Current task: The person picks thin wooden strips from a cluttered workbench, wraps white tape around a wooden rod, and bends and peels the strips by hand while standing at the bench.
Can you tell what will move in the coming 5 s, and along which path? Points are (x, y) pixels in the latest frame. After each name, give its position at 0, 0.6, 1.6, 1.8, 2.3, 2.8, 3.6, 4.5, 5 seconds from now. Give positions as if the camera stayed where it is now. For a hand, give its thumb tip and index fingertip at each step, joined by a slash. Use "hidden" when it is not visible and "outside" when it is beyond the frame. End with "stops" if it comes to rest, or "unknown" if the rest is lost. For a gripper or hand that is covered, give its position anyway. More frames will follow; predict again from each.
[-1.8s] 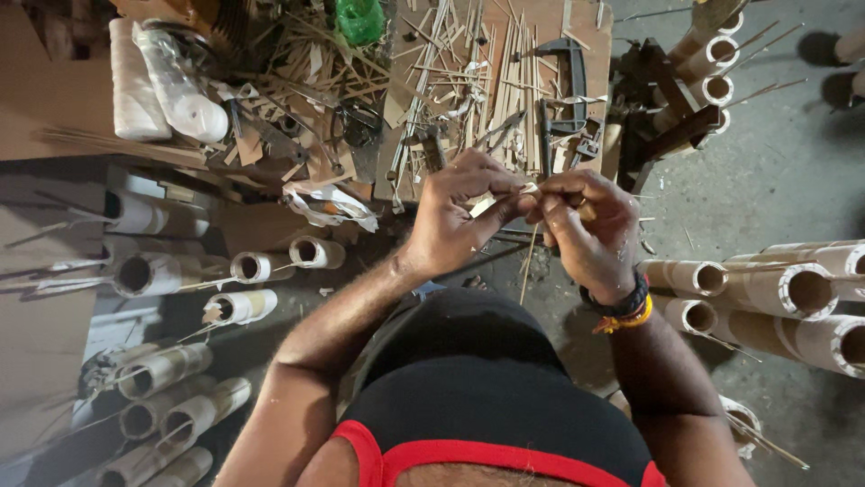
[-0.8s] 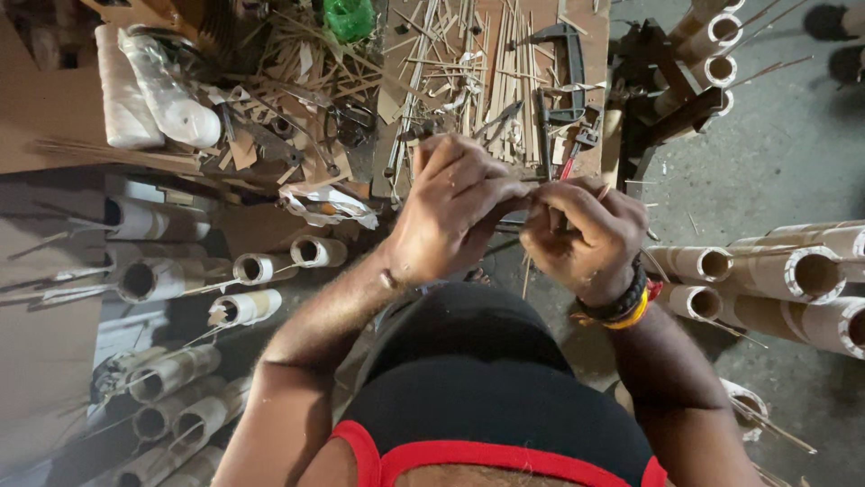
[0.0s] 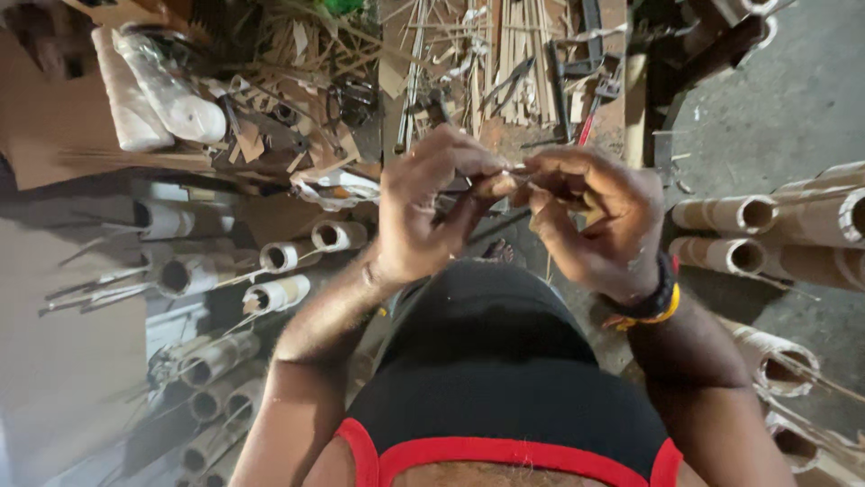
thin wooden strip with white tape: (520, 172) (528, 189) (529, 202) (524, 197) (536, 196) (526, 178) (525, 178) (526, 157) (522, 154)
left hand: (501, 186)/(494, 168) (518, 203)/(514, 192) (512, 205)/(509, 195) (499, 198)/(502, 188) (500, 188)/(499, 178) (511, 185)/(509, 165) (512, 189)/(508, 166) (510, 161)/(509, 151) (514, 161)/(511, 143)
right hand: (539, 191)/(532, 173) (537, 201)/(537, 174) (555, 198)/(537, 192) (530, 212)/(531, 186) (532, 214)/(530, 179) (528, 190)/(537, 178) (550, 180)/(532, 189) (531, 170)/(517, 161) (535, 166)/(518, 165)

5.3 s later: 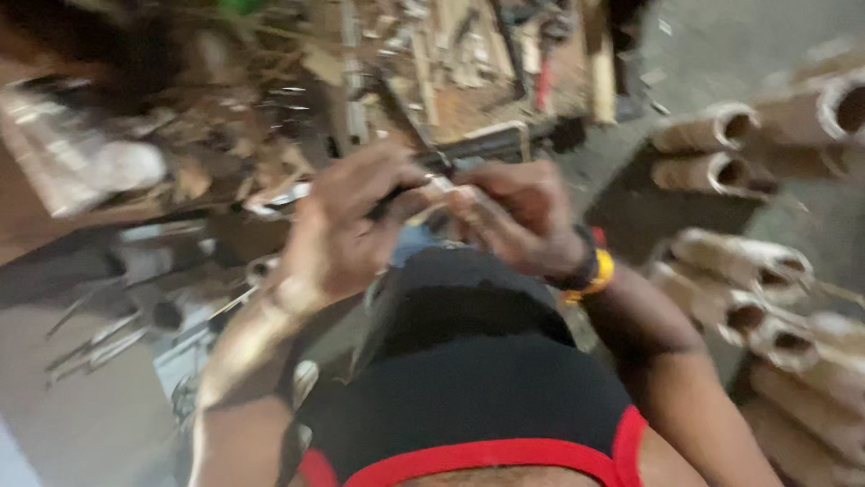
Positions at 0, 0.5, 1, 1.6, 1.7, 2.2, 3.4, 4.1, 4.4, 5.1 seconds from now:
thin wooden strip with white tape: (441, 184) (418, 229) (425, 193) (405, 177) (385, 155) (204, 86) (241, 49) (418, 130) (458, 129) (405, 126)
left hand: (426, 196)/(425, 186) (380, 223)/(375, 216) (387, 189)/(382, 185) (384, 198)/(386, 192) (348, 208)/(354, 199) (234, 167)/(216, 142) (270, 155)/(270, 133) (417, 200)/(419, 169) (433, 219)/(438, 184) (440, 212)/(439, 158)
right hand: (466, 195)/(451, 206) (545, 178)/(537, 181) (464, 212)/(453, 205) (438, 168)/(438, 158) (411, 113)/(408, 97) (264, 14)/outside (320, 23)/(309, 6) (450, 48)/(458, 28) (523, 27)/(524, 12) (459, 42)/outside

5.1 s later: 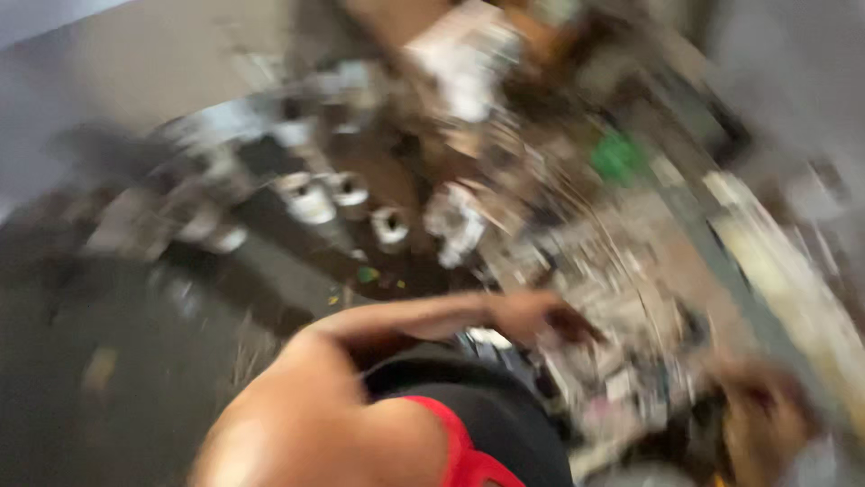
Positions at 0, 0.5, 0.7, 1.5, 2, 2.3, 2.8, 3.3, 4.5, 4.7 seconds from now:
thin wooden strip with white tape: (617, 312) (602, 287) (600, 279) (640, 300) (641, 307) (639, 307) (637, 307) (628, 311) (657, 323) (646, 324)
left hand: (566, 354)/(600, 342) (566, 315)/(585, 305) (568, 304)/(587, 284) (585, 306)/(595, 295) (590, 313)/(601, 298) (587, 313)/(599, 298) (587, 314)/(597, 301) (582, 312)/(588, 311) (605, 330)/(612, 319) (606, 333)/(621, 306)
right hand: (708, 343)/(759, 314) (638, 204)/(673, 184) (643, 211)/(673, 192) (673, 309)/(707, 299) (679, 318)/(709, 307) (678, 321)/(707, 310) (679, 320)/(704, 310) (674, 322)/(681, 314) (679, 331)/(707, 321) (703, 337)/(705, 324)

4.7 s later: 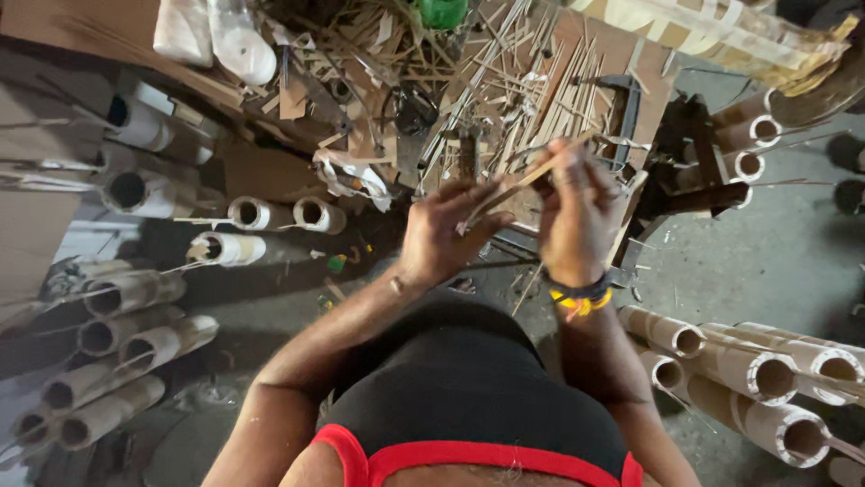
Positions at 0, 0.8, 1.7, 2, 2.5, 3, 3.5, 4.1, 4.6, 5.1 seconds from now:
thin wooden strip with white tape: (520, 181) (517, 217) (525, 220) (524, 221) (525, 208) (528, 205) (529, 210) (527, 220) stops
left hand: (495, 214)/(491, 179) (502, 225)/(505, 190) (510, 236)/(509, 228) (507, 236)/(507, 228) (499, 226)/(506, 211) (495, 232)/(510, 207) (515, 226)/(519, 187) (514, 228)/(515, 220) (509, 227)/(506, 215) (509, 230)/(505, 218)
right hand: (573, 157)/(569, 142) (532, 230)/(519, 218) (540, 224)/(533, 217) (544, 226)/(536, 215) (544, 224)/(530, 207) (533, 210)/(523, 206) (538, 216)/(527, 211) (537, 231)/(529, 231) (536, 227)/(528, 228) (530, 229)/(525, 230)

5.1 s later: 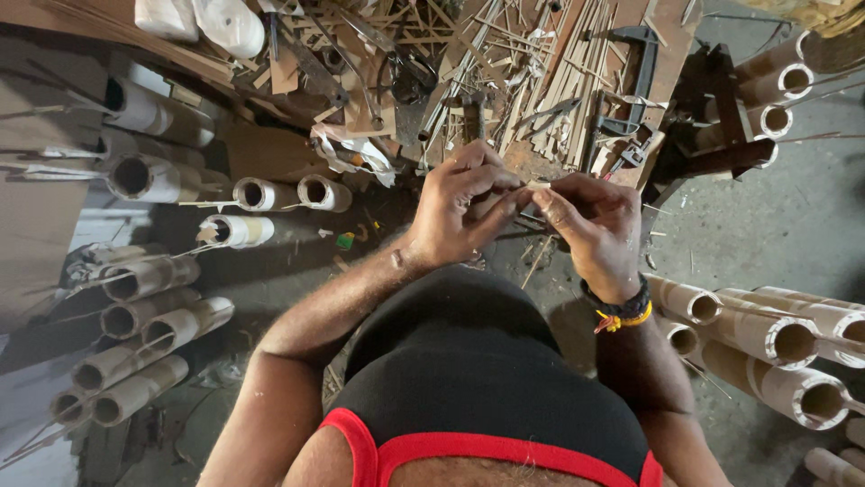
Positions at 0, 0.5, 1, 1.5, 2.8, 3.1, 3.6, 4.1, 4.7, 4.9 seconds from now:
thin wooden strip with white tape: (535, 187) (533, 188) (537, 187) (540, 195) (540, 203) (539, 204) (540, 216) (547, 195) stops
left hand: (522, 197)/(517, 184) (514, 200)/(513, 184) (522, 200)/(514, 193) (523, 201)/(528, 185) (521, 208)/(522, 198) (526, 210)/(527, 196) (537, 218)/(540, 194) (533, 198)/(535, 184) (537, 200)/(543, 184) (541, 200)/(539, 186)
right hand: (544, 196)/(539, 197) (544, 194)/(540, 198) (543, 198)/(540, 201) (535, 203)/(536, 201) (559, 207)/(547, 215) (559, 197)/(543, 211) (558, 204)/(541, 218) (555, 200)/(560, 199) (558, 197)/(543, 211) (569, 194)/(544, 200)

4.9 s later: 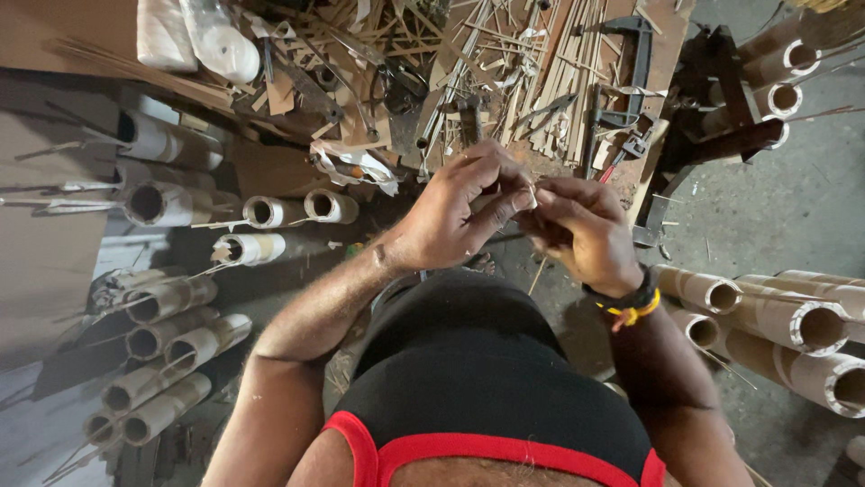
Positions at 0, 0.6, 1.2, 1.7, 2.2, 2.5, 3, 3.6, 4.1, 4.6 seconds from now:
thin wooden strip with white tape: (531, 196) (531, 186) (533, 188) (528, 191) (534, 201) (547, 225) (537, 229) (515, 249) hidden hidden
long bent wooden rod wrapped in tape: (538, 273) (538, 273) (538, 273) (538, 273) (538, 273) (538, 273) (588, 225) (614, 206) (671, 194) (566, 274)
left hand: (523, 200)/(519, 187) (519, 191)/(510, 186) (516, 196)/(521, 178) (518, 198)/(525, 180) (525, 203)/(526, 196) (548, 216)/(547, 211) (516, 211)/(508, 206) (495, 232)/(491, 228) (536, 205)/(544, 188) (494, 231)/(501, 207)
right hand: (553, 192)/(529, 199) (541, 200)/(533, 197) (541, 202)/(537, 201) (542, 208)/(536, 200) (542, 215)/(539, 212) (542, 240)/(541, 238) (573, 223)/(575, 229) (599, 236)/(609, 216) (688, 240)/(658, 205) (603, 243)/(619, 234)

